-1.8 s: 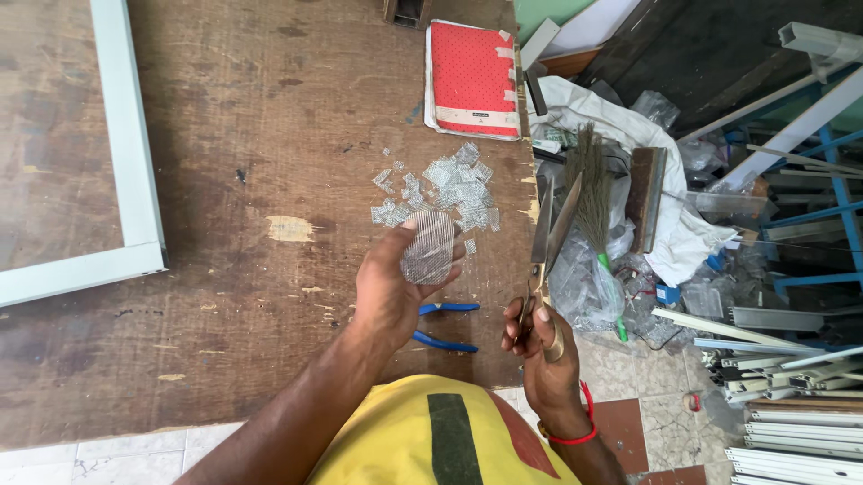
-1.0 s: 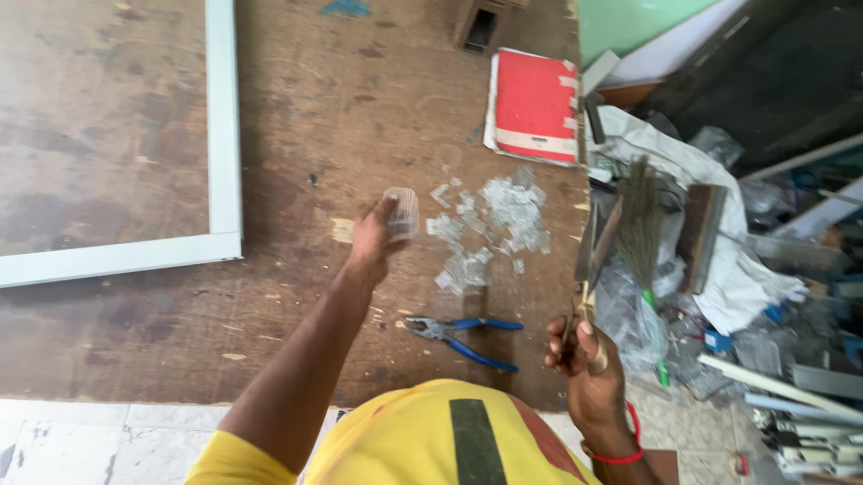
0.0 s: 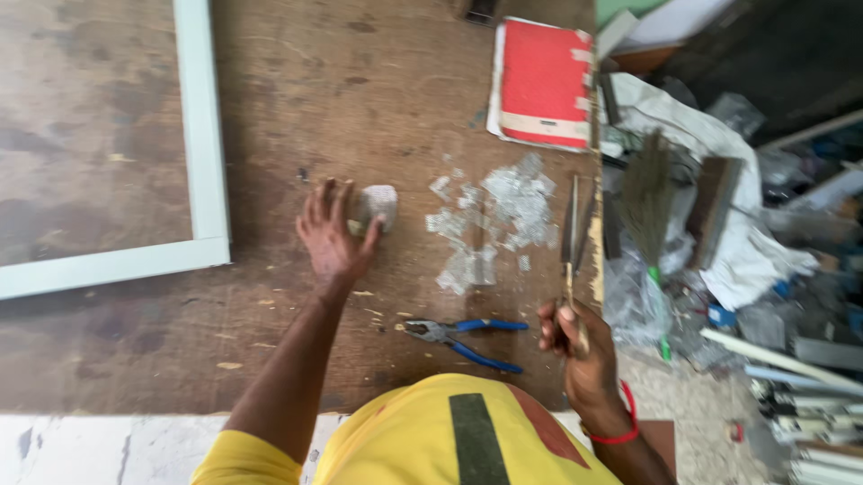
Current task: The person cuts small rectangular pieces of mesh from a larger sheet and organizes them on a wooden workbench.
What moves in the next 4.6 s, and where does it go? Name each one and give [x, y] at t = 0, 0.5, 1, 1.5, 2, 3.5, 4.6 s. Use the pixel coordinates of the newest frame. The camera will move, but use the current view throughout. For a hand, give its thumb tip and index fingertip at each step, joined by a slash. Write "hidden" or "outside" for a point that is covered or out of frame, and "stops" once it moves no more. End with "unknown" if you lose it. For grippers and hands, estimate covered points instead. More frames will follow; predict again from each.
small rounded mesh patch: [376, 209] [542, 239] stops
large brass-handled scissors: [569, 272] [556, 273] [531, 283] [451, 288] [367, 325] hidden [577, 342]
pile of small mesh squares: [494, 217] [494, 217] [449, 204] [539, 203] stops
wire mesh sheet: hidden hidden hidden hidden [535, 182] [598, 313] [492, 236]
left hand: [383, 214]/[346, 176] [405, 282]/[407, 256] [456, 233]/[441, 182] [389, 341]/[378, 314] [435, 253]/[438, 240] [451, 392]/[450, 371] [407, 271]/[414, 259]
right hand: [568, 312]/[546, 319] [547, 299]/[538, 303] [525, 304]/[522, 311] [448, 313]/[463, 311] [410, 351]/[410, 338] [646, 331]/[642, 325] [525, 388]/[534, 377]

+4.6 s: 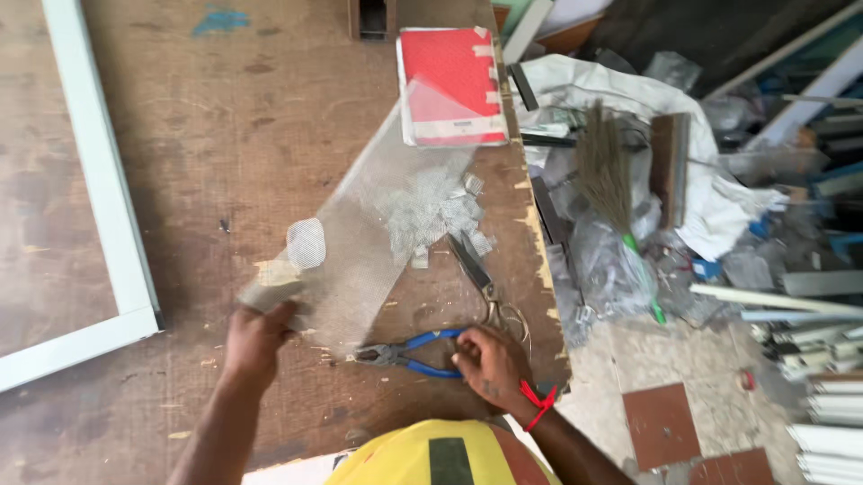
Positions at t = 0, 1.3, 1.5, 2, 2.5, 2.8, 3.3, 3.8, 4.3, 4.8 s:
large brass-handled scissors: [488, 292] [480, 252] [494, 284] [461, 319] [467, 288] [466, 285] [465, 285] [465, 288] [468, 292] [461, 295]
wire mesh sheet: [364, 222] [292, 172] [378, 182] [405, 194] [388, 209] [406, 205] [400, 200] [411, 188] [411, 204] [392, 224]
left hand: [290, 288]/[297, 272] [258, 256]/[237, 203] [313, 268]/[298, 230] [347, 264]/[326, 229] [331, 271]/[323, 233] [333, 267]/[327, 228] [330, 266]/[324, 227] [326, 267]/[323, 227] [195, 161]/[173, 124] [343, 195]/[380, 161]
right hand: [454, 355]/[459, 341] [487, 295]/[478, 284] [523, 303]/[491, 312] [482, 332]/[476, 360] [493, 307]/[464, 325] [498, 310]/[463, 324] [491, 313]/[473, 334] [487, 319]/[481, 344] [476, 329]/[483, 349] [474, 333]/[482, 353]

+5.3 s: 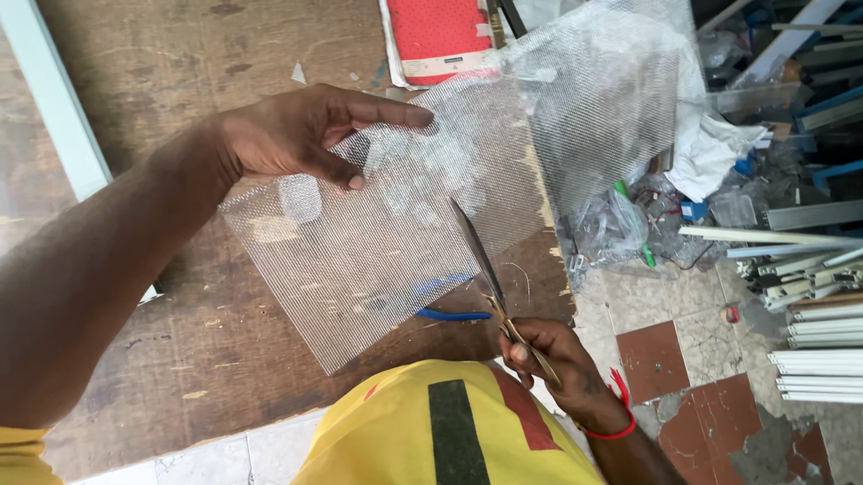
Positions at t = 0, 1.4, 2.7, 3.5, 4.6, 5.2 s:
large brass-handled scissors: [495, 303] [503, 307] [497, 308] [491, 306] [541, 232] [490, 268]
wire mesh sheet: [452, 195] [447, 232] [441, 263] [429, 268] [442, 221] [364, 112]
left hand: [363, 195]/[424, 122] [394, 198]/[443, 149] [393, 247]/[464, 189] [389, 252]/[459, 181] [374, 167]/[368, 142] [357, 189]/[360, 179]
right hand: [512, 346]/[508, 359] [513, 345]/[515, 363] [508, 338]/[498, 357] [496, 339]/[498, 354] [504, 283]/[504, 269] [511, 304]/[474, 307]

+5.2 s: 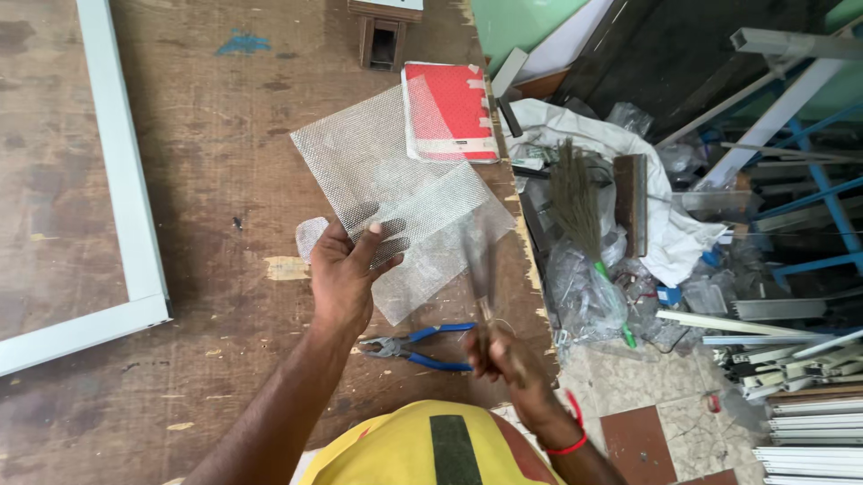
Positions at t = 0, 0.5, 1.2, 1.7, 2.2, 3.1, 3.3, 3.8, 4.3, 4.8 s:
large brass-handled scissors: [485, 307] [468, 304] [468, 305] [469, 312] [469, 307] [477, 308] [476, 308] [471, 304] stops
wire mesh sheet: [391, 164] [436, 185] [434, 181] [427, 191] [440, 219] [456, 246] [454, 252] [438, 267] [420, 280] [418, 284]
left hand: [377, 226]/[380, 218] [409, 241]/[413, 222] [411, 246]/[413, 226] [407, 230]/[371, 159] [424, 252]/[408, 180] [444, 285]/[426, 210] [443, 289]/[426, 214] [435, 298]/[418, 224] [435, 304]/[419, 230] [433, 307]/[419, 233]
right hand: [503, 339]/[468, 345] [491, 342]/[458, 349] [481, 346]/[474, 367] [475, 353]/[476, 374] [482, 346]/[471, 367] [478, 334]/[471, 356] [477, 338]/[469, 360] [490, 345]/[457, 335] [495, 347]/[470, 334] [480, 342]/[474, 357]

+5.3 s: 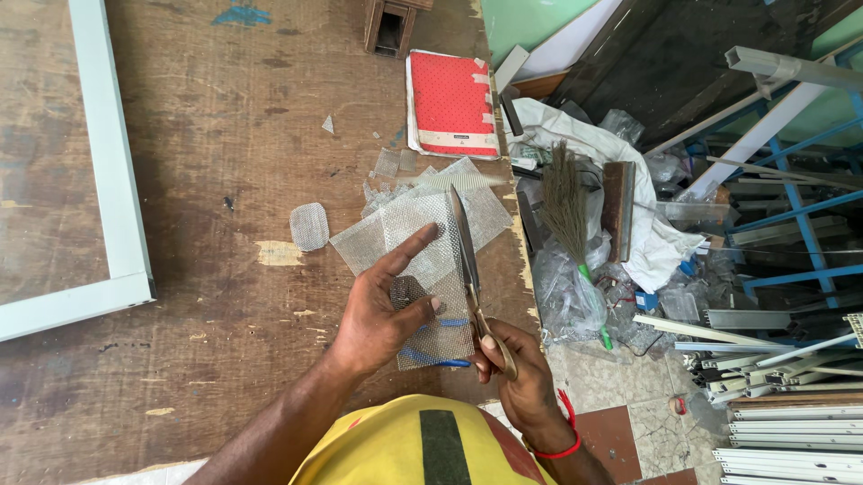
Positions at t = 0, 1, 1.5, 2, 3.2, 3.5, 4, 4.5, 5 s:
large brass-handled scissors: [473, 296] [535, 298] [554, 309] [502, 314] [503, 291] [502, 292] [501, 291] [499, 292] [498, 284]
wire mesh sheet: [425, 278] [330, 221] stops
rectangular wire mesh strip: [465, 209] [465, 209] [479, 205] [482, 177] [507, 205] [506, 204] [505, 203] [494, 203] [468, 229]
left hand: [440, 305]/[431, 229] [396, 237]/[374, 172] [444, 229]/[437, 169] [438, 194]/[431, 185] [458, 234]/[449, 218] [457, 234]/[448, 216] [456, 235]/[448, 218] [455, 239]/[447, 218] [453, 256]/[448, 235]
right hand: [488, 334]/[472, 348] [546, 337]/[517, 340] [559, 352]/[531, 354] [517, 353]/[487, 361] [519, 340]/[482, 338] [519, 341]/[483, 338] [509, 336]/[487, 347] [500, 333]/[488, 353] [500, 325]/[485, 345]

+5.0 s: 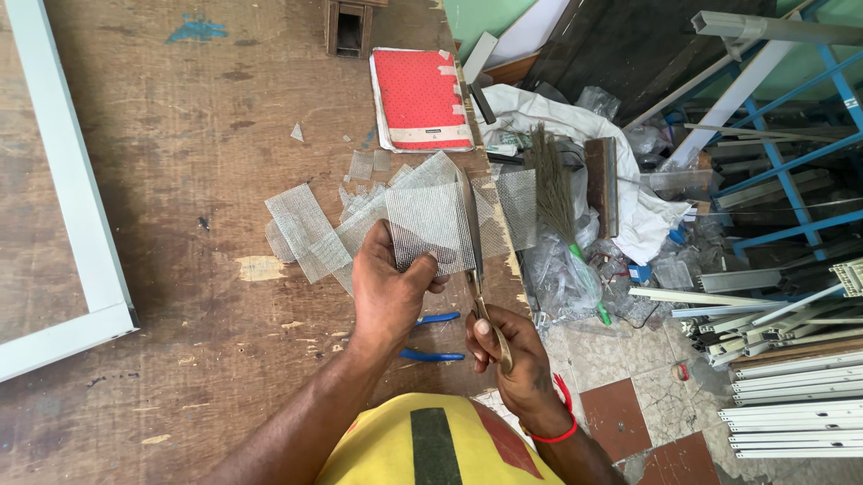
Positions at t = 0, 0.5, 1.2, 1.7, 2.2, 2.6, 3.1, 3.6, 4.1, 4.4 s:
large brass-handled scissors: [476, 279] [470, 277] [464, 300] [460, 305] [460, 302] [459, 301] [460, 302] stops
rectangular wire mesh strip: [431, 229] [420, 229] [399, 222] [429, 221] [435, 224] [436, 225] [434, 226] [430, 229] [429, 238] [414, 246]
left hand: [427, 256]/[421, 235] [419, 253]/[411, 233] [396, 221]/[386, 223] [412, 223]/[408, 231] [421, 226]/[415, 234] [423, 227]/[414, 240] [421, 229]/[415, 240] [419, 229]/[412, 244] [427, 237]/[423, 248] [424, 236]/[418, 245]
right hand: [482, 319]/[470, 340] [476, 318]/[467, 339] [482, 341]/[454, 346] [477, 347]/[451, 351] [479, 347]/[451, 348] [481, 345]/[457, 354] [475, 344]/[465, 362] stops

